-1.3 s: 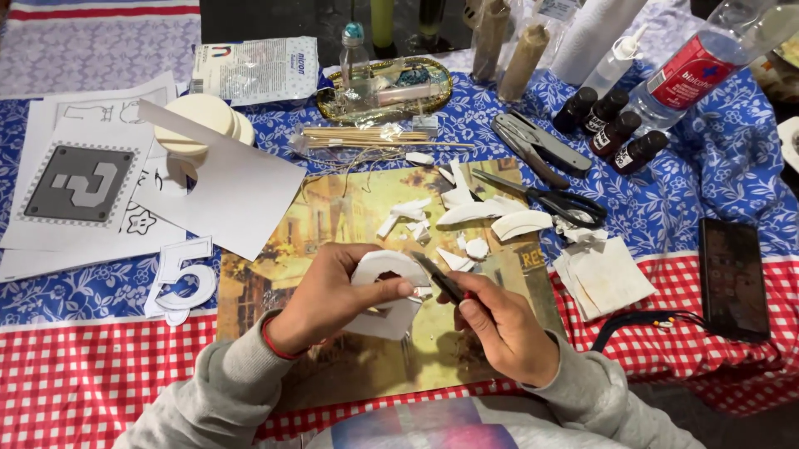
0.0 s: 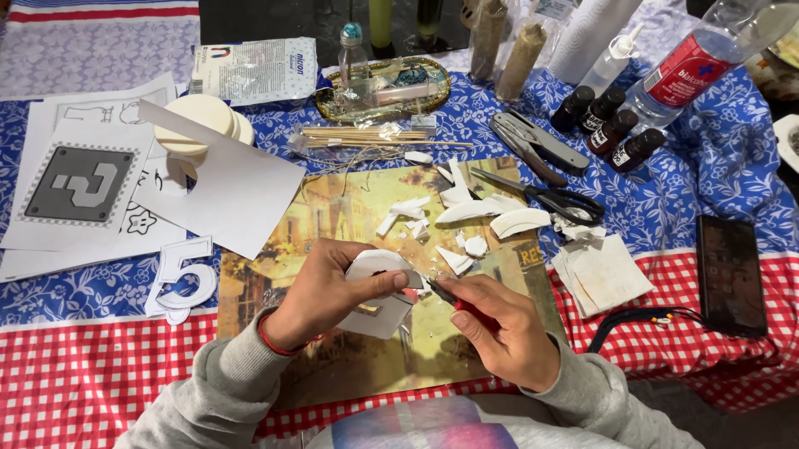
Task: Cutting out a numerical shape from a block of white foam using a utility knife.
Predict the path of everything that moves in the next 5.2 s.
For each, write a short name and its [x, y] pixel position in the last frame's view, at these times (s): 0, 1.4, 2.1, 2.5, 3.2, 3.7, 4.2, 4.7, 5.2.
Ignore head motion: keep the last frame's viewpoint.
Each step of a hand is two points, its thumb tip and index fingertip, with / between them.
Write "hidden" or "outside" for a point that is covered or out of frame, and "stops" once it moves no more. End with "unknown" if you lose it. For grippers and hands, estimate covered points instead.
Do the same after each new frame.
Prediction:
red utility knife: [464, 308] [466, 307] [463, 306] [459, 305] [460, 304] [474, 288] [455, 264] [466, 304] [464, 307]
right hand: [455, 313]/[443, 279] [457, 315]/[447, 278] [455, 315]/[443, 280] [452, 313]/[443, 278] [453, 314]/[444, 278] [461, 295]/[454, 262] [423, 274]/[414, 273] [454, 305]/[461, 315] [449, 303]/[457, 319]

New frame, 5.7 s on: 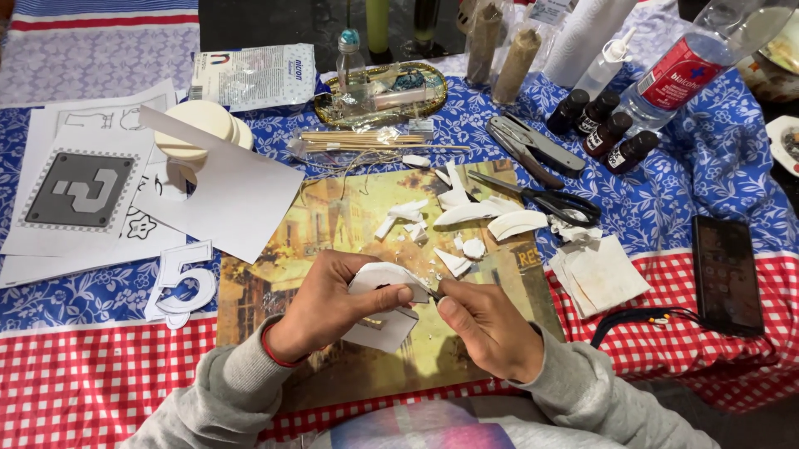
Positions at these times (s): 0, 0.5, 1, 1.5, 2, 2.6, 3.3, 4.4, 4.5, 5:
white foam number 5: [383, 306] [382, 302] [381, 302] [380, 295] [382, 297] [382, 300] [381, 303] [381, 314] [380, 309] [370, 291]
red utility knife: [459, 307] [459, 307] [474, 266] [466, 290] [459, 305] [457, 306] [464, 313] [453, 318] [457, 316] [456, 299]
left hand: [406, 295]/[407, 290] [404, 292]/[405, 288] [406, 292]/[408, 285] [397, 277]/[399, 272] [400, 284]/[404, 279] [399, 285]/[401, 282] [393, 274]/[404, 280] [397, 279]/[407, 279] [394, 276]/[405, 276] [383, 266]/[374, 252]
right hand: [442, 304]/[456, 319] [444, 303]/[457, 318] [435, 284]/[440, 281] [463, 284]/[448, 299] [447, 293]/[459, 321] [437, 287]/[447, 313] [455, 287]/[447, 306] [437, 274]/[422, 305] [441, 273]/[443, 311] [440, 289]/[437, 275]

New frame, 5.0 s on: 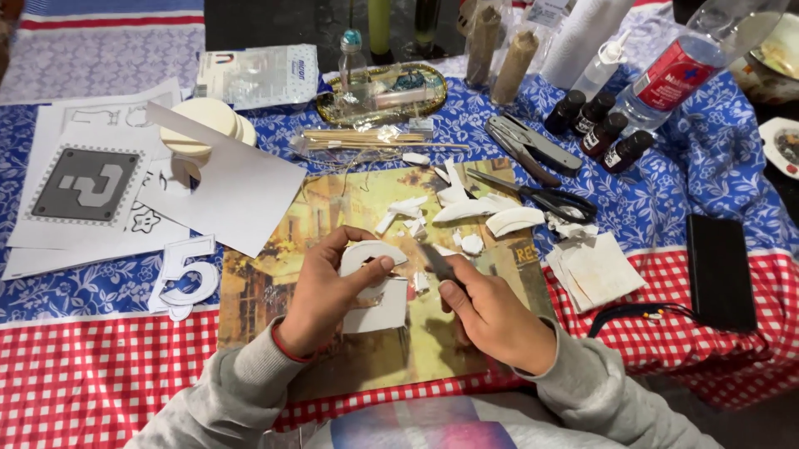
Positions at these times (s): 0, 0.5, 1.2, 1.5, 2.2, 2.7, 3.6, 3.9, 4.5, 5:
white foam number 5: [375, 286] [374, 278] [377, 275] [376, 275] [377, 275] [377, 275] [375, 274] [382, 271] [397, 275] [400, 272]
red utility knife: [459, 294] [451, 319] [437, 289] [435, 281] [434, 288] [432, 288] [462, 270] [488, 276] [470, 257] [469, 252]
left hand: [388, 261]/[379, 248] [376, 256]/[357, 234] [412, 313]/[384, 255] [413, 314]/[385, 254] [413, 314]/[387, 255] [412, 314]/[386, 255] [406, 304]/[362, 232] [396, 320]/[376, 224] [380, 257]/[368, 200] [414, 268]/[410, 251]
right hand: [443, 284]/[441, 271] [431, 309]/[422, 294] [430, 289]/[433, 262] [438, 283]/[426, 248] [435, 291]/[416, 252] [433, 288]/[411, 252] [461, 269]/[449, 232] [471, 263]/[467, 239] [433, 269]/[436, 251] [428, 263]/[437, 243]

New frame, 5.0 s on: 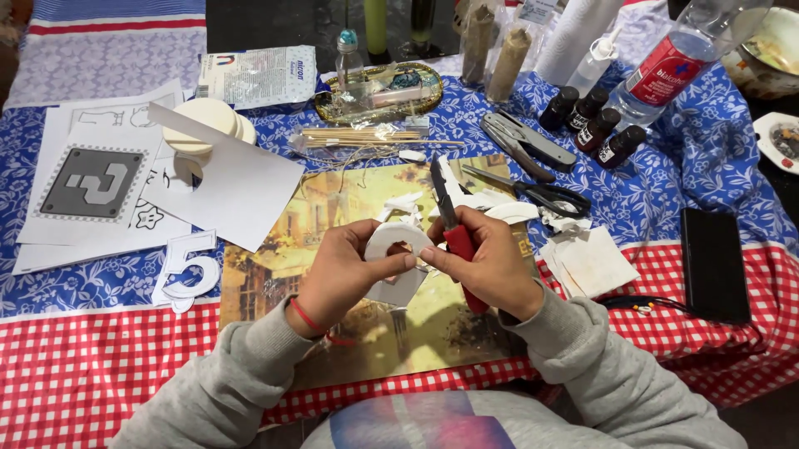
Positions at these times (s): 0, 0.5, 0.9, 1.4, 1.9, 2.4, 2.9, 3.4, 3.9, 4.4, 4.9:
white foam number 5: [397, 264] [400, 246] [359, 228] [364, 224] [405, 230] [436, 240] [406, 271] [405, 282] [409, 293] [410, 295] [409, 286]
red utility knife: [458, 239] [468, 232] [417, 292] [460, 289] [425, 292] [425, 292] [425, 292] [465, 244] [465, 257] [469, 248] [500, 221]
left hand: [410, 260]/[408, 244] [392, 260]/[390, 228] [352, 226]/[362, 188] [375, 203]/[373, 189] [417, 221]/[414, 203] [425, 263]/[410, 199] [385, 226]/[430, 224] [401, 261]/[439, 239] [415, 279]/[437, 264] [408, 279]/[419, 283] [405, 269]/[423, 263]
right hand: [424, 255]/[433, 236] [435, 235]/[439, 224] [436, 329]/[433, 308] [412, 323]/[392, 301] [427, 265]/[443, 249] [455, 275]/[462, 255] [435, 326]/[449, 298] [474, 270]/[478, 239] [467, 281]/[470, 236] [469, 271]/[475, 228] [496, 241]/[505, 211]

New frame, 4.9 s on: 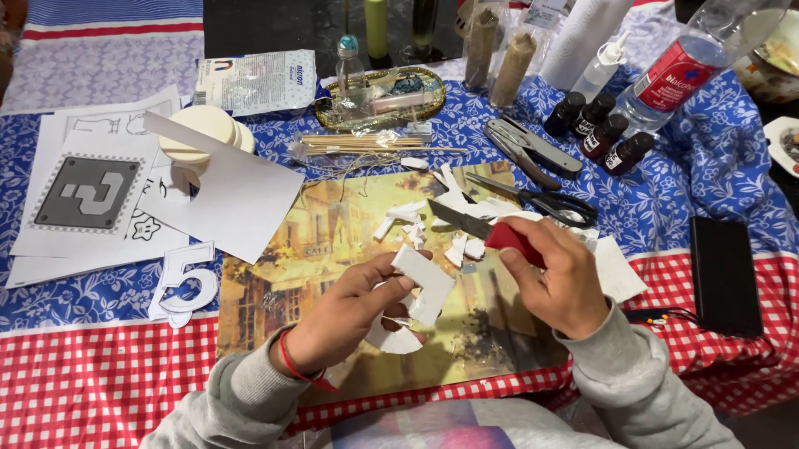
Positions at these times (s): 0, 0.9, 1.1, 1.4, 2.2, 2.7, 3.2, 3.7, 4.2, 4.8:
white foam number 5: [409, 299] [398, 280] [398, 280] [397, 280] [405, 276] [393, 241] [421, 223] [423, 223] [428, 219] [412, 233]
red utility knife: [502, 236] [480, 264] [482, 267] [483, 265] [476, 218] [461, 246] [484, 232] [488, 233] [479, 237] [454, 254]
left hand: [405, 282]/[424, 275] [384, 261]/[403, 253] [384, 259]/[403, 253] [383, 260]/[404, 252] [411, 279]/[412, 254] [375, 220]/[401, 229] [392, 271]/[387, 258] [376, 243]/[378, 234] [386, 256]/[395, 258] [434, 294]/[390, 240]
right hand: [497, 252]/[506, 222] [479, 279]/[488, 241] [481, 281]/[490, 241] [481, 282]/[490, 243] [437, 246]/[445, 240] [441, 267]/[432, 271] [443, 260]/[448, 254] [446, 259]/[448, 253] [444, 257]/[444, 257] [443, 264]/[434, 259]

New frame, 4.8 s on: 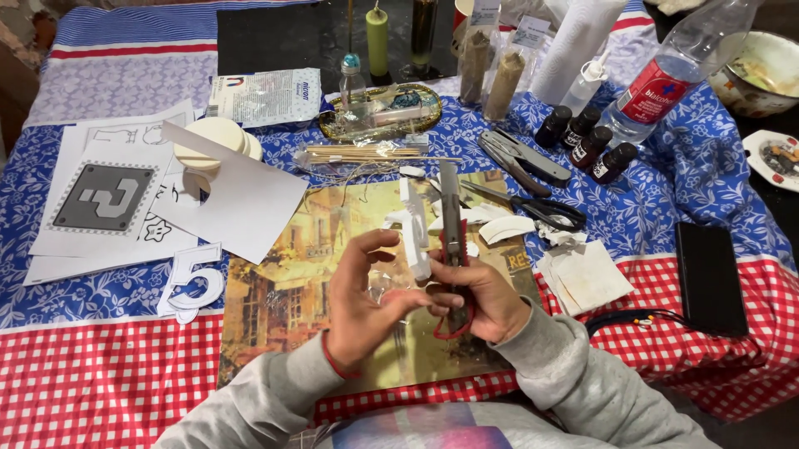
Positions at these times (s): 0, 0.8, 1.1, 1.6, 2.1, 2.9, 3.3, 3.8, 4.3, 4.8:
white foam number 5: [413, 232] [397, 253] [391, 250] [392, 251] [394, 253] [413, 233] [399, 247] [395, 257] [401, 268] [408, 278]
red utility knife: [452, 249] [451, 303] [455, 292] [453, 290] [482, 253] [476, 236] [465, 243] [465, 295] [470, 290] [467, 287]
left hand: [432, 285]/[391, 234] [390, 280]/[383, 247] [387, 268]/[380, 239] [401, 275]/[381, 242] [392, 278]/[383, 251] [394, 269]/[412, 238] [407, 262]/[403, 239] [400, 271]/[409, 250] [404, 271]/[413, 251] [412, 281]/[419, 262]
right hand: [442, 262]/[434, 258] [437, 322]/[451, 289] [446, 307]/[456, 281] [441, 304]/[452, 277] [473, 269]/[475, 262] [438, 264]/[441, 254] [429, 273]/[430, 264] [460, 315]/[455, 277] [457, 315]/[461, 278] [455, 310]/[459, 280]

